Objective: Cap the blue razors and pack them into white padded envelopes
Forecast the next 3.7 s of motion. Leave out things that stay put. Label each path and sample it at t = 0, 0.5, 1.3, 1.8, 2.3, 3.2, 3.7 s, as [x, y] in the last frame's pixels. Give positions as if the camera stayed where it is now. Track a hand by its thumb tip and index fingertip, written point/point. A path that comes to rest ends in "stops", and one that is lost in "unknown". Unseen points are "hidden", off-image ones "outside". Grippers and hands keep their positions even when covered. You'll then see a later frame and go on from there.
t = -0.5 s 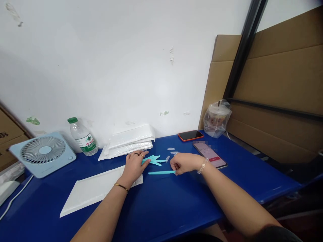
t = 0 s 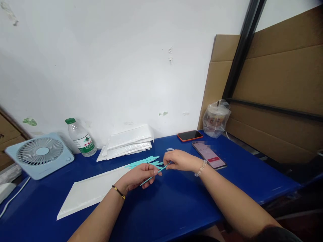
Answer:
blue razor: [154, 175] [155, 157] [154, 157] [154, 159] [158, 175] stops
clear razor cap: hidden [169, 150] [166, 150] [162, 153] [170, 174] stops
clear razor cap: hidden hidden hidden hidden [180, 158] [170, 161] [167, 160]
left hand: [159, 170]/[160, 176] [152, 161]/[151, 162] [152, 160]/[150, 161] [152, 161]/[151, 162] [155, 173]/[154, 174] [149, 164]/[149, 167] [151, 164]/[151, 167]
right hand: [167, 169]/[168, 168] [170, 149]/[169, 147] [168, 148]/[167, 149] [165, 151]/[165, 154] [182, 158]/[181, 156] [174, 163]/[174, 162] [171, 166]/[171, 165]

